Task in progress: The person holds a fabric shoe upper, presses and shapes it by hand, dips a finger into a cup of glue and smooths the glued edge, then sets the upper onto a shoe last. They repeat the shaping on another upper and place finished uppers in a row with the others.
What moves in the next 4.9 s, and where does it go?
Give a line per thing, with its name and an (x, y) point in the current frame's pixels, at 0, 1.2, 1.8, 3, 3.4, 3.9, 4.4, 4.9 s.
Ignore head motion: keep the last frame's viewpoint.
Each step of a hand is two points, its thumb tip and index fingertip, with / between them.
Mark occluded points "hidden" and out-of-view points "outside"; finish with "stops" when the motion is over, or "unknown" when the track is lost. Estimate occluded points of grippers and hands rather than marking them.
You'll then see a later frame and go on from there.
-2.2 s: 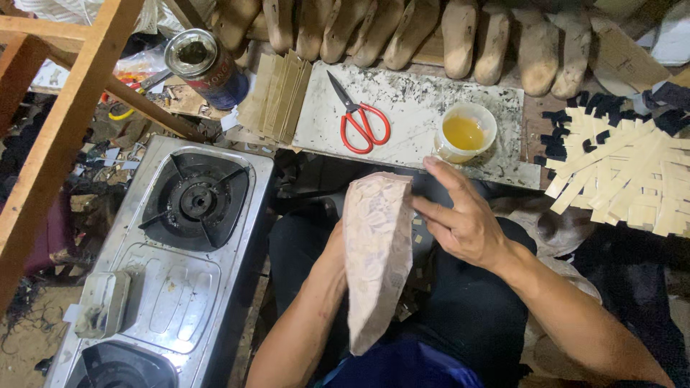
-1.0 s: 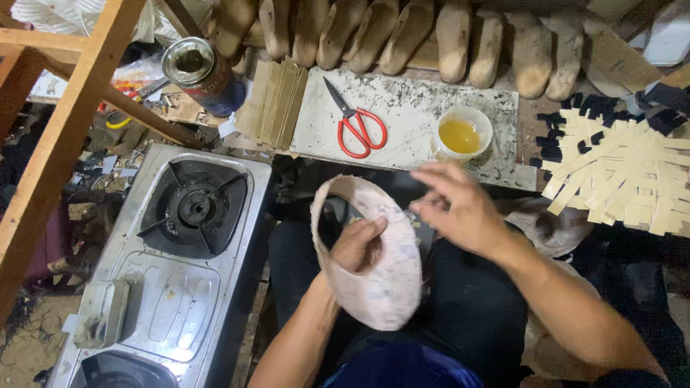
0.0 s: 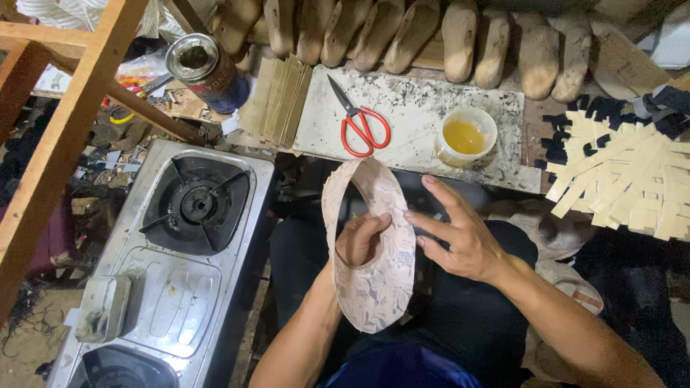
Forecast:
beige patterned fabric shoe upper: (379, 259) (374, 256) (376, 257) (379, 265) (374, 266) (374, 266) (370, 273) (372, 271)
left hand: (384, 219)/(401, 219) (368, 210)/(384, 212) (382, 232)/(394, 231) (393, 240)/(414, 238) (385, 231)/(404, 230) (383, 227)/(394, 222) (385, 241)/(400, 244) (388, 246)/(408, 242)
right hand: (421, 240)/(407, 214) (427, 236)/(409, 226) (437, 167)/(446, 143) (429, 234)/(408, 221) (435, 248)/(417, 240) (419, 254)/(412, 220) (461, 173)/(471, 146) (452, 197)/(454, 187)

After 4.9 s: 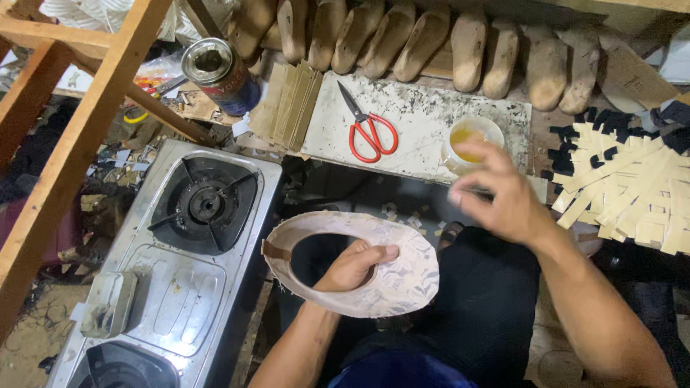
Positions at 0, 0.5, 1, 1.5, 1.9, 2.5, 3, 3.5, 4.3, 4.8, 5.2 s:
beige patterned fabric shoe upper: (375, 276) (385, 288) (381, 290) (373, 284) (367, 281) (372, 288) (366, 291) (370, 299) (367, 289) (366, 285) (374, 287)
left hand: (392, 251)/(412, 248) (408, 268)/(427, 255) (405, 267)/(424, 257) (394, 253)/(414, 250) (384, 239)/(403, 245) (388, 250)/(401, 241) (388, 261)/(402, 246) (399, 273)/(414, 258) (368, 229)/(382, 230) (370, 232)/(380, 211) (382, 239)/(394, 214)
right hand: (457, 204)/(459, 195) (437, 246)/(412, 244) (449, 257)/(436, 256) (447, 251)/(434, 249) (452, 242)/(442, 234) (449, 174)/(464, 139) (454, 215)/(447, 207) (437, 249)/(403, 240) (459, 169)/(469, 145) (461, 177)/(473, 179) (434, 242)/(412, 228)

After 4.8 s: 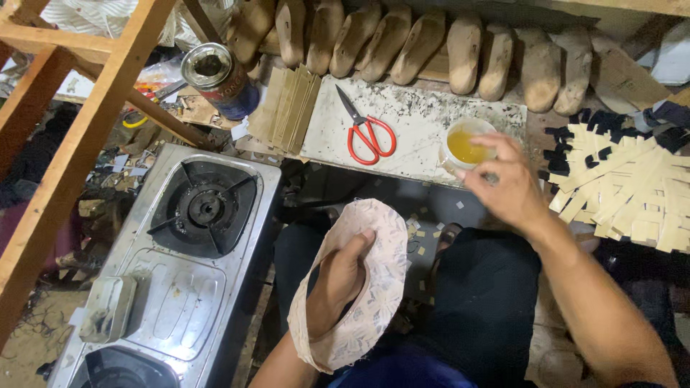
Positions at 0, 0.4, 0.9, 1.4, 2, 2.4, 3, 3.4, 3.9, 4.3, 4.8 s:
beige patterned fabric shoe upper: (367, 286) (375, 288) (370, 297) (373, 296) (376, 299) (373, 295) (380, 282) (367, 271) (370, 274) stops
left hand: (370, 233)/(380, 213) (382, 239)/(393, 215) (382, 253)/(402, 233) (383, 247)/(403, 236) (392, 250)/(407, 241) (382, 239)/(397, 234) (387, 234)/(398, 229) (366, 229)/(377, 231) (366, 228)/(376, 229) (370, 231)/(378, 229) (368, 228)/(381, 238)
right hand: (459, 177)/(471, 180) (434, 242)/(411, 228) (437, 245)/(417, 238) (441, 244)/(427, 240) (441, 234)/(423, 228) (440, 240)/(422, 229) (410, 268)/(431, 208) (467, 201)/(475, 176) (454, 173)/(473, 143) (444, 182)/(457, 154) (466, 169)/(486, 166)

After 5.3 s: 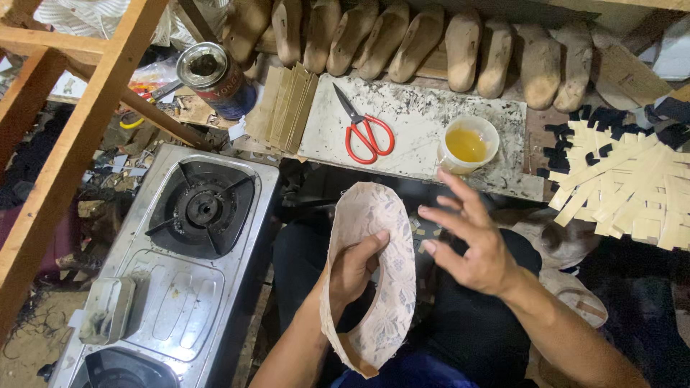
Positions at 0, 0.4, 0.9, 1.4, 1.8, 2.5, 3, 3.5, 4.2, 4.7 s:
beige patterned fabric shoe upper: (382, 280) (382, 289) (377, 281) (376, 279) (380, 280) (375, 274) (378, 268) (383, 273) (384, 274) (379, 263)
left hand: (384, 235)/(397, 223) (391, 247)/(398, 213) (386, 240)/(396, 226) (381, 232)/(394, 225) (394, 248)/(402, 239) (379, 238)/(387, 233) (385, 228)/(402, 236) (393, 233)/(407, 242) (394, 234)/(406, 249) (379, 224)/(394, 235)
right hand: (428, 246)/(420, 215) (440, 233)/(415, 223) (436, 255)/(415, 250) (427, 256)/(420, 239) (429, 231)/(425, 203) (446, 179)/(464, 158) (445, 220)/(444, 211) (426, 239)/(407, 223) (437, 254)/(419, 244) (405, 278)/(405, 228)

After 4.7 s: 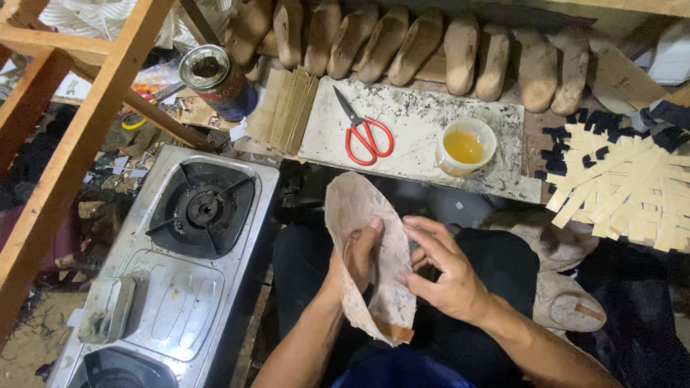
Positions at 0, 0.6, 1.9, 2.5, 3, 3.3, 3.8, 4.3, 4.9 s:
beige patterned fabric shoe upper: (377, 263) (355, 246) (357, 242) (349, 253) (326, 249) (355, 243) (366, 233) (364, 220) (379, 253)
left hand: (378, 224)/(392, 235) (385, 247)/(394, 260) (381, 232)/(382, 245) (379, 251)/(381, 240) (361, 247)/(365, 260) (377, 240)/(387, 244) (387, 241)/(401, 243) (378, 229)/(389, 225) (372, 247)/(382, 244)
right hand: (404, 278)/(404, 228) (463, 178)/(474, 162) (424, 258)/(409, 251) (442, 180)/(450, 157) (451, 170)/(464, 148) (449, 180)/(465, 163) (423, 257)/(406, 230) (419, 264)/(402, 264) (464, 171)/(473, 163)

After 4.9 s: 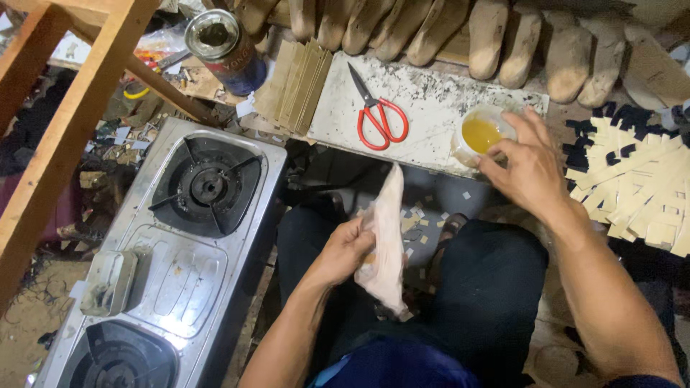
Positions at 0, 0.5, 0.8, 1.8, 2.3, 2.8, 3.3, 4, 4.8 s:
beige patterned fabric shoe upper: (385, 242) (394, 249) (374, 241) (336, 241) (382, 253) (376, 262) (348, 264) (354, 256) (351, 263)
left hand: (378, 236)/(389, 233) (397, 227)/(406, 219) (397, 241)/(414, 231) (389, 237)/(402, 253) (407, 240)/(420, 226) (371, 223)/(380, 219) (387, 245)/(397, 237) (393, 241)/(404, 226) (392, 241)/(402, 235)
right hand: (478, 163)/(489, 155) (428, 267)/(408, 259) (443, 242)/(422, 240) (435, 290)/(456, 239) (448, 310)/(494, 266) (433, 355)/(473, 297) (477, 177)/(497, 149) (436, 235)/(420, 215) (442, 235)/(436, 214)

